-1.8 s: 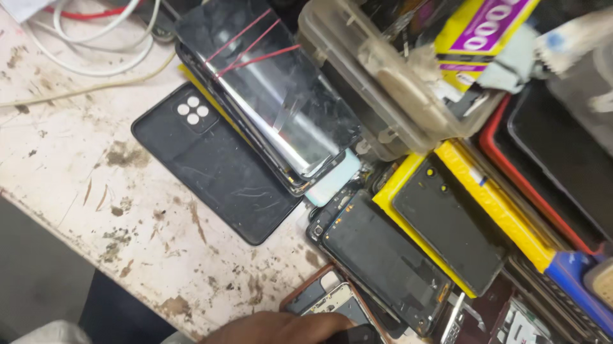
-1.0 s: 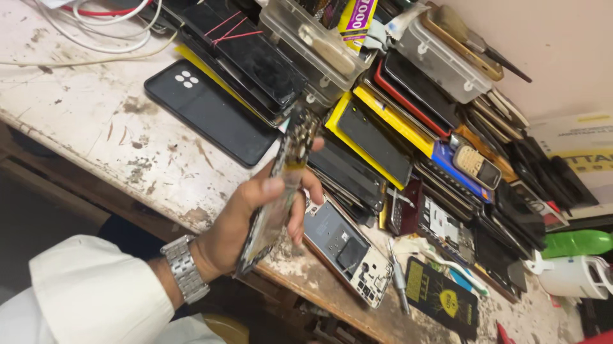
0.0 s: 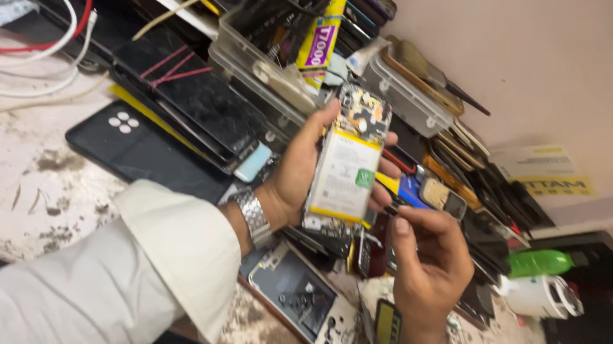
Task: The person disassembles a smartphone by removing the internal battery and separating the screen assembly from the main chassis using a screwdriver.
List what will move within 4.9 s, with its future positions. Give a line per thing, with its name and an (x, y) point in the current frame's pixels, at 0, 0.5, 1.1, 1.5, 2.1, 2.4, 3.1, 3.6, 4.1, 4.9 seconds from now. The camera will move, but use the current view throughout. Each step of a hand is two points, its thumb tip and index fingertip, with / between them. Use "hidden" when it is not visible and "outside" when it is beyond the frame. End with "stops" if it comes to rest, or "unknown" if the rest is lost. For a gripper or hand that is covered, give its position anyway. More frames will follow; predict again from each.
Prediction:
smartphone chassis with circuit board: (347, 164) (345, 184) (349, 207) (351, 206) (351, 208) (351, 208) (346, 186) (348, 187) (350, 187) (405, 226)
yellow-edged phone battery: (345, 178) (340, 197) (343, 220) (344, 219) (344, 221) (344, 221) (344, 202) (344, 203) (347, 204) (419, 222)
left hand: (329, 102)/(395, 141) (336, 131)/(391, 165) (354, 158)/(390, 201) (359, 157)/(389, 201) (363, 161)/(389, 202) (362, 161)/(388, 204) (332, 145)/(371, 172) (336, 145)/(372, 177) (345, 148)/(372, 171) (344, 139)/(413, 211)
right hand: (400, 223)/(408, 214) (393, 215)/(403, 203) (383, 215)/(391, 206) (381, 211)/(387, 200) (381, 213)/(385, 202) (381, 211)/(387, 202) (354, 205)/(362, 191) (366, 200)/(365, 190) (376, 204)/(372, 205) (454, 208)/(469, 189)

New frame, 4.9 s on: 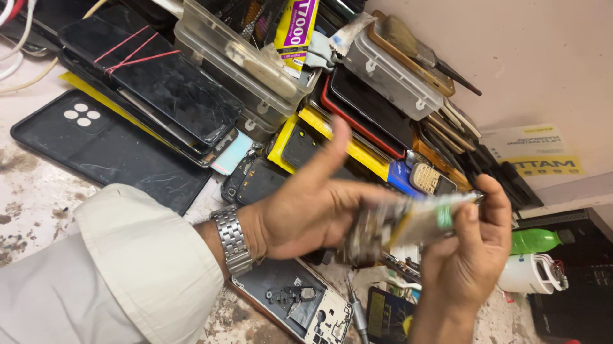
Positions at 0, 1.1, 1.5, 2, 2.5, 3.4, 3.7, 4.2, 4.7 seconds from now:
smartphone chassis with circuit board: (407, 225) (357, 230) (357, 230) (356, 246) (351, 248) (334, 196) (349, 192) (343, 148) (333, 138)
yellow-edged phone battery: (423, 220) (344, 249) (344, 251) (349, 261) (346, 263) (385, 206) (407, 206) (418, 287) (284, 270)
left hand: (337, 124)/(417, 208) (409, 222)/(389, 198) (397, 220)/(388, 199) (416, 240)/(398, 211) (409, 234)/(398, 209) (362, 150)/(397, 187) (361, 165)/(379, 176) (337, 119)/(370, 119) (325, 111)/(359, 107)
right hand: (463, 204)/(482, 181) (362, 242)/(350, 247) (369, 249)/(352, 255) (377, 260)/(364, 261) (378, 265)/(364, 269) (416, 214)/(429, 199) (412, 207)/(415, 183) (424, 296)/(426, 272) (280, 302)/(291, 269)

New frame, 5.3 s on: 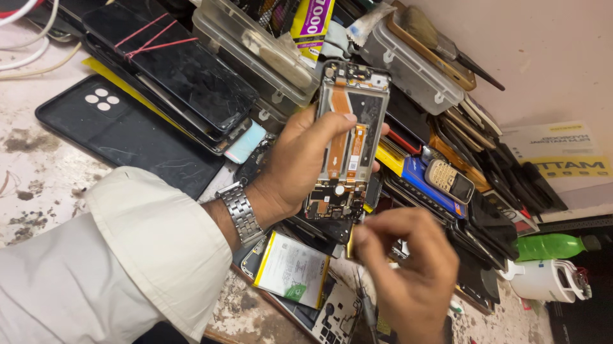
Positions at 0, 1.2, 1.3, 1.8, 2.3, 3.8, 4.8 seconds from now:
smartphone chassis with circuit board: (347, 141) (358, 200) (361, 198) (359, 202) (361, 202) (357, 201) (360, 177)
left hand: (345, 115)/(372, 109) (370, 142)/(395, 198) (378, 143)/(392, 214) (380, 151)/(404, 210) (384, 148)/(398, 212) (371, 139)/(409, 179) (373, 125)/(372, 108)
right hand: (343, 239)/(356, 234) (553, 294)/(457, 256) (543, 305)/(443, 261) (528, 272)/(442, 255) (401, 210)/(413, 201) (373, 199)/(379, 188) (331, 229)/(360, 187)

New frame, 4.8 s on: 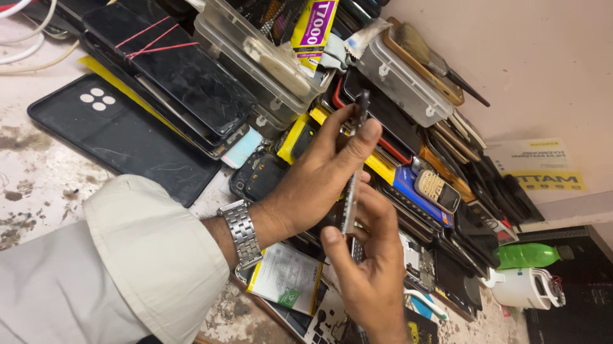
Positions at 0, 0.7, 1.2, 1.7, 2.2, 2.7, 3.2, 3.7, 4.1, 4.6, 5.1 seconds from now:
smartphone chassis with circuit board: (353, 182) (378, 175) (376, 178) (379, 157) (391, 152) (392, 149) (397, 152) (401, 152) (403, 154) (404, 154) (403, 160)
phone screen assembly with orange ribbon cable: (349, 178) (362, 167) (356, 174) (332, 148) (329, 142) (332, 139) (335, 140) stops
left hand: (368, 131)/(365, 116) (391, 160)/(383, 113) (380, 151)/(384, 116) (335, 118)/(367, 132) (320, 104)/(363, 116) (317, 103)/(364, 118) (326, 106)/(374, 118) (314, 78)/(380, 95) (310, 76)/(379, 89) (310, 77)/(380, 94) (311, 80)/(380, 98)
right hand: (324, 231)/(352, 192) (362, 227)/(366, 190) (367, 225)/(367, 191) (399, 214)/(391, 185) (430, 208)/(404, 177) (433, 201)/(402, 169) (433, 204)/(407, 172) (433, 206)/(407, 174) (436, 210)/(412, 175) (437, 209)/(412, 173) (437, 213)/(413, 180)

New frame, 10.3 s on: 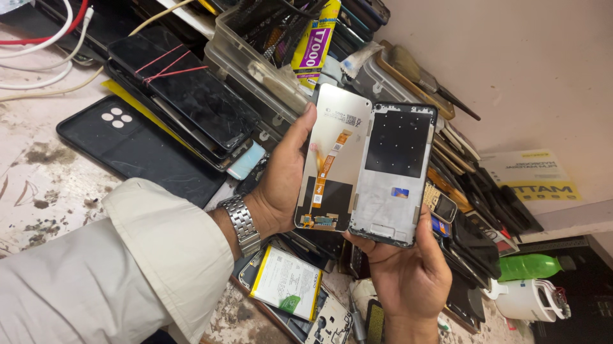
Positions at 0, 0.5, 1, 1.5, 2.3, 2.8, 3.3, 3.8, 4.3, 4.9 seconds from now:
smartphone chassis with circuit board: (393, 174) (391, 174) (390, 177) (389, 179) (387, 178) (386, 181) (386, 178) (377, 177) (375, 175) (382, 177)
left hand: (311, 104)/(371, 121) (310, 102)/(370, 122) (312, 106)/(370, 123) (315, 110)/(368, 125) (332, 138)/(369, 148) (331, 142)/(366, 152) (350, 164)/(365, 177) (349, 184)/(373, 170) (350, 173)/(361, 170) (339, 150)/(366, 165)
right hand: (432, 221)/(403, 188) (427, 221)/(399, 189) (425, 224)/(398, 190) (422, 227)/(394, 192) (430, 227)/(402, 201) (431, 235)/(411, 209) (422, 233)/(401, 208) (389, 235)/(390, 209) (402, 226)/(395, 207) (416, 231)/(402, 208)

